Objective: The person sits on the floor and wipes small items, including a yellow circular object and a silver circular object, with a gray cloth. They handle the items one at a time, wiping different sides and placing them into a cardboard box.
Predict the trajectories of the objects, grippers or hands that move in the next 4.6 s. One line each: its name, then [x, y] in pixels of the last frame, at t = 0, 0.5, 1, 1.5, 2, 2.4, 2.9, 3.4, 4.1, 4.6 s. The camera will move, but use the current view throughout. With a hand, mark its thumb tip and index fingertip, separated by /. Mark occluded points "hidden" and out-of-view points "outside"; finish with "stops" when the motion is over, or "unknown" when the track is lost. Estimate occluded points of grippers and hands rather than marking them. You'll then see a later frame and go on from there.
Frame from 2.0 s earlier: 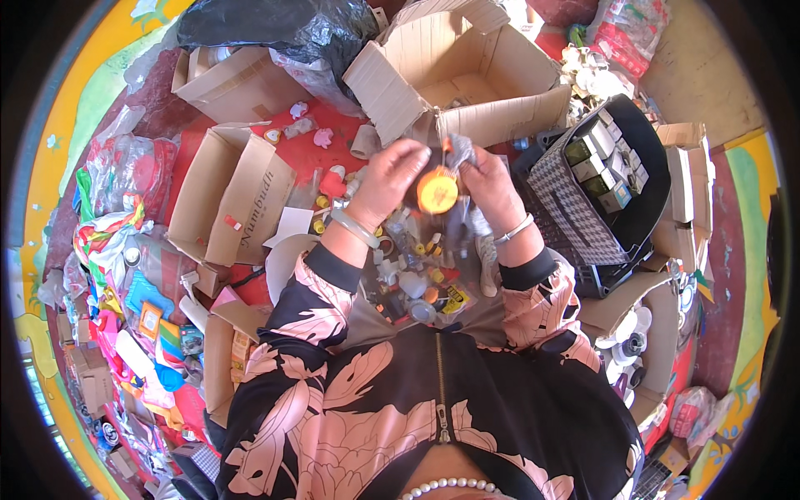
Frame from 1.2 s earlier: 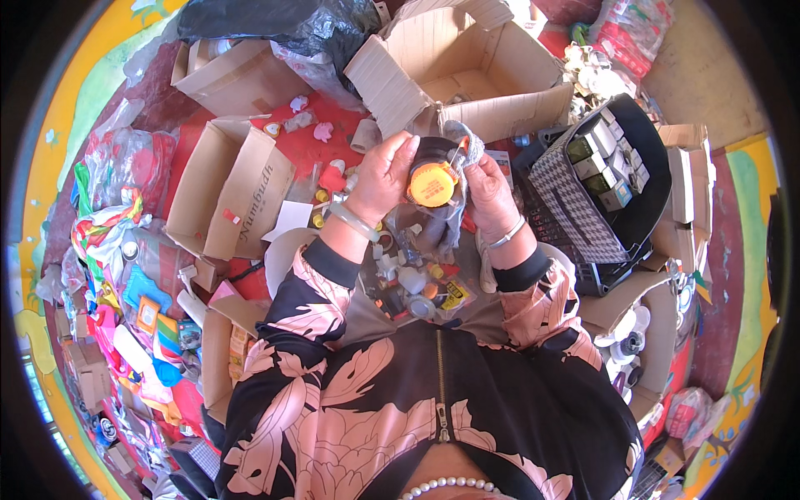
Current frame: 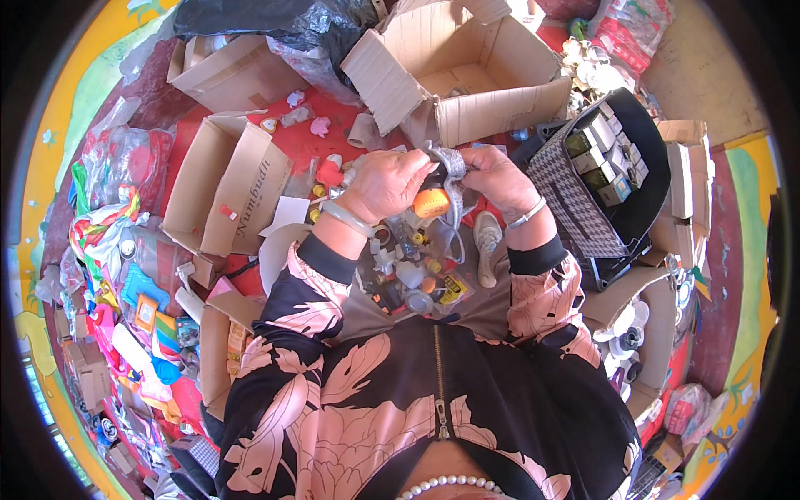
black round downlight with yellow back: [432, 194] [401, 139] [440, 151] [420, 158] [405, 142] [427, 154] [425, 119] [438, 120] [446, 126] [463, 160]
gray cloth: [451, 177] [502, 132] [432, 201] [444, 209] [426, 196] [470, 173] [453, 133] [462, 138] [488, 157] [481, 171]
left hand: [431, 166]/[421, 166] [369, 117]/[384, 113] [406, 124]/[412, 138] [397, 122]/[416, 132] [369, 121]/[390, 120] [397, 118]/[416, 123] [412, 125]/[426, 119] [427, 138]/[436, 123] [415, 132]/[429, 123] [440, 160]/[449, 149]
right hand: [453, 180]/[437, 172] [549, 125]/[525, 105] [456, 133]/[444, 133] [446, 141]/[436, 147] [436, 156]/[430, 155] [465, 149]/[456, 151] [447, 142]/[453, 116] [460, 134]/[470, 108] [526, 119]/[505, 112] [481, 141]/[474, 125]

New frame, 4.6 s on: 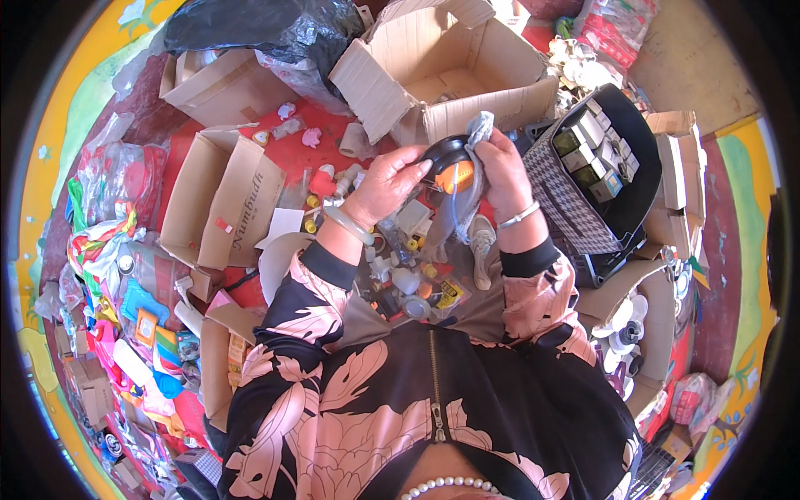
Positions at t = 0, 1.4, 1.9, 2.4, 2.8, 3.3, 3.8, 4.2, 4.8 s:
black round downlight with yellow back: [451, 165] [408, 155] [396, 141] [378, 127] [386, 123] [437, 130] [391, 137] [419, 157] [310, 113]
gray cloth: [470, 175] [507, 148] [429, 141] [405, 178] [436, 170] [470, 123] [494, 179] [450, 163] [454, 184]
left hand: [428, 165]/[438, 154] [384, 134]/[399, 131] [370, 127]/[385, 118] [357, 125]/[366, 113] [355, 118]/[375, 104] [401, 142]/[401, 113] [387, 156]/[391, 111] [406, 175]/[413, 127] [284, 120]/[305, 103]
right hand: [469, 145]/[461, 129] [543, 119]/[541, 110] [433, 157]/[430, 126] [414, 189]/[403, 162] [471, 129]/[449, 112] [465, 145]/[472, 123] [539, 123]/[522, 105] [457, 143]/[465, 111] [491, 149]/[479, 141]

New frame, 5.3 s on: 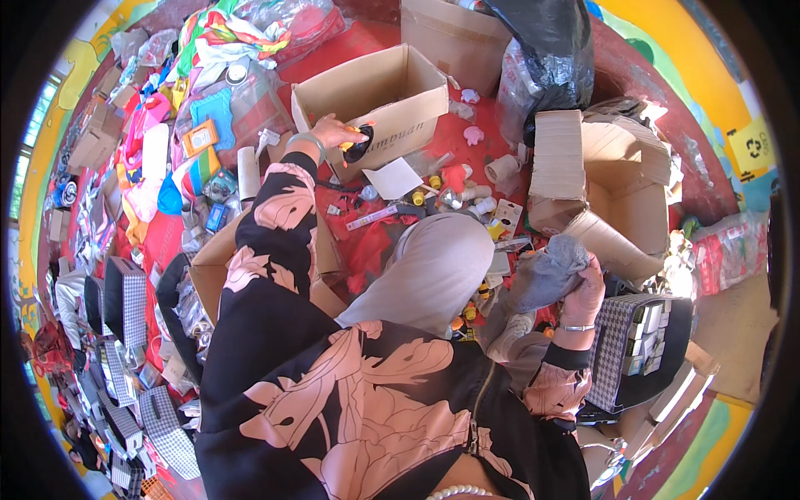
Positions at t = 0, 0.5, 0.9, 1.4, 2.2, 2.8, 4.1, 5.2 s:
black round downlight with yellow back: [358, 141] [359, 176] [360, 220] [348, 127] hidden hidden hidden hidden
gray cloth: [546, 275] [530, 285] [532, 276] [529, 270] [523, 279] [513, 277] [582, 298] [592, 311]
silver round downlight with blue clips: hidden hidden hidden [466, 225] [466, 225] [466, 225] [466, 225] [522, 214]
cardboard box printed "Numbudh": [371, 106] [377, 114] [365, 140] stops
left hand: [363, 141]/[349, 137] [365, 181]/[348, 169] [364, 229]/[352, 209] [352, 133]/[338, 134] [366, 152]/[363, 146] [361, 161]/[364, 159] [473, 205]/[472, 201] [515, 203]/[530, 204]
right hand: [582, 272]/[580, 257] [564, 276]/[561, 261] [557, 274]/[553, 260] [551, 269]/[545, 254] [541, 277]/[535, 266] [538, 279]/[532, 267] [617, 309]/[611, 294] [630, 313]/[624, 297]

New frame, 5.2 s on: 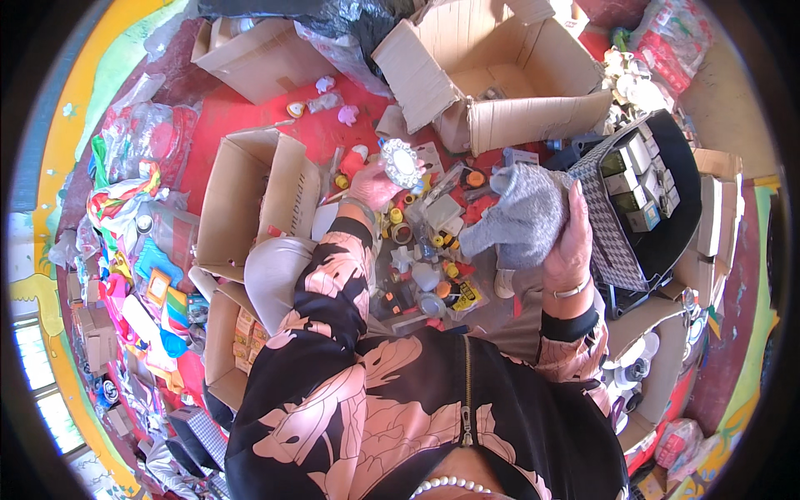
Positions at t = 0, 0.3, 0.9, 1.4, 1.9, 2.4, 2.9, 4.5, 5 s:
gray cloth: [522, 215] [550, 200] [468, 132] [492, 172] [524, 136] [460, 110] [450, 131] [487, 130] [467, 192]
silver round downlight with blue clips: [401, 164] [397, 137] [438, 153] [473, 169] [448, 130] [432, 118] [417, 106] [457, 158] [470, 124]
left hand: [383, 161]/[407, 146] [337, 124]/[423, 102] [432, 131]/[480, 124] [454, 183]/[483, 144] [398, 108]/[468, 100] [446, 132]/[458, 102] [387, 101]/[430, 89] [444, 149]/[469, 123] [430, 112]/[450, 104]
right hand: [575, 186]/[552, 172] [601, 216]/[576, 173] [440, 181]/[449, 165] [505, 130]/[491, 126] [579, 126]/[538, 95] [464, 143]/[457, 122] [467, 180]/[450, 164] [482, 162]/[478, 142] [489, 140]/[493, 120]

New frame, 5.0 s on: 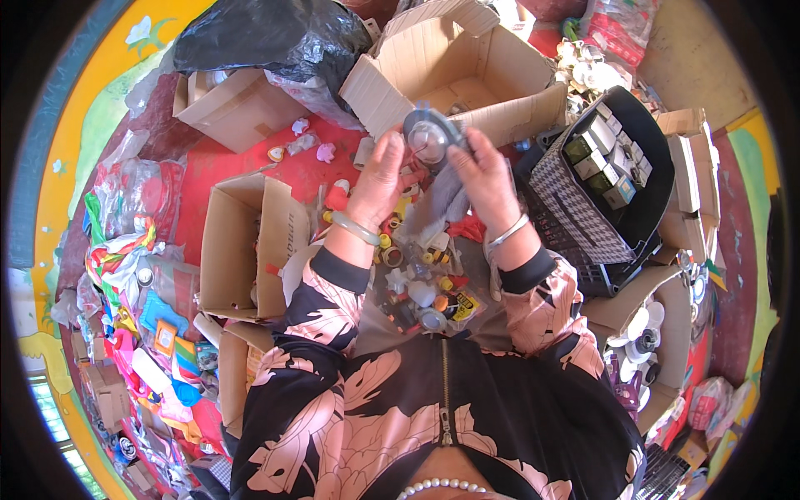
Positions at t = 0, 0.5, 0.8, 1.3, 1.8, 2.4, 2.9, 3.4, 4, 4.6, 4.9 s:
gray cloth: [440, 200] [443, 203] [468, 159] [473, 163] [449, 161] [472, 186] [476, 198] [459, 186] [487, 182] [455, 141] [470, 134]
silver round downlight with blue clips: [431, 139] [431, 140] [408, 132] [439, 154] [415, 132] [447, 164] [443, 178] [455, 142] [416, 148] [422, 155] [442, 170]
left hand: [394, 134]/[412, 125] [402, 136]/[424, 126] [382, 129]/[406, 117] [423, 161]/[437, 140] [387, 133]/[415, 121] [415, 149]/[443, 144] [428, 165]/[448, 160] [390, 147]/[405, 148] [410, 147]/[416, 132] [425, 166]/[425, 138] [443, 181]/[451, 156]
right hand: [451, 150]/[452, 131] [465, 139]/[457, 132] [474, 149]/[472, 131] [478, 156]/[477, 139] [451, 171]/[447, 143] [481, 150]/[483, 136] [473, 164]/[462, 144] [487, 143]/[486, 128] [518, 141]/[508, 122] [460, 158]/[464, 128] [468, 158]/[478, 127]

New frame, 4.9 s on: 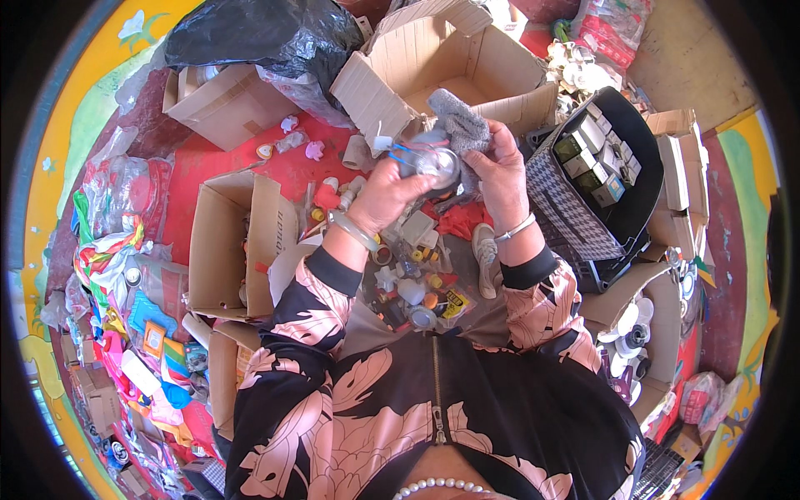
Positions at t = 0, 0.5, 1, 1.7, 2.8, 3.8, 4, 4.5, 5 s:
gray cloth: [461, 131] [437, 175] [467, 157] [484, 145] [425, 213] [429, 140] [402, 146] [476, 131] [434, 183]
silver round downlight with blue clips: [434, 166] [450, 210] [429, 171] [447, 181] [400, 149] [385, 163] [381, 169] [402, 177] [401, 200]
left hand: [435, 177]/[443, 152] [447, 222]/[457, 200] [425, 180]/[434, 159] [435, 193]/[444, 167] [412, 154]/[409, 138] [393, 166]/[393, 152] [395, 167]/[391, 156] [406, 187]/[409, 161] [409, 210]/[417, 188]
right hand: [459, 154]/[470, 124] [456, 192]/[440, 160] [465, 163]/[463, 136] [492, 133]/[491, 121] [433, 186]/[440, 178] [435, 154]/[432, 125] [416, 169]/[404, 141] [506, 113]/[498, 96] [423, 186]/[417, 160]

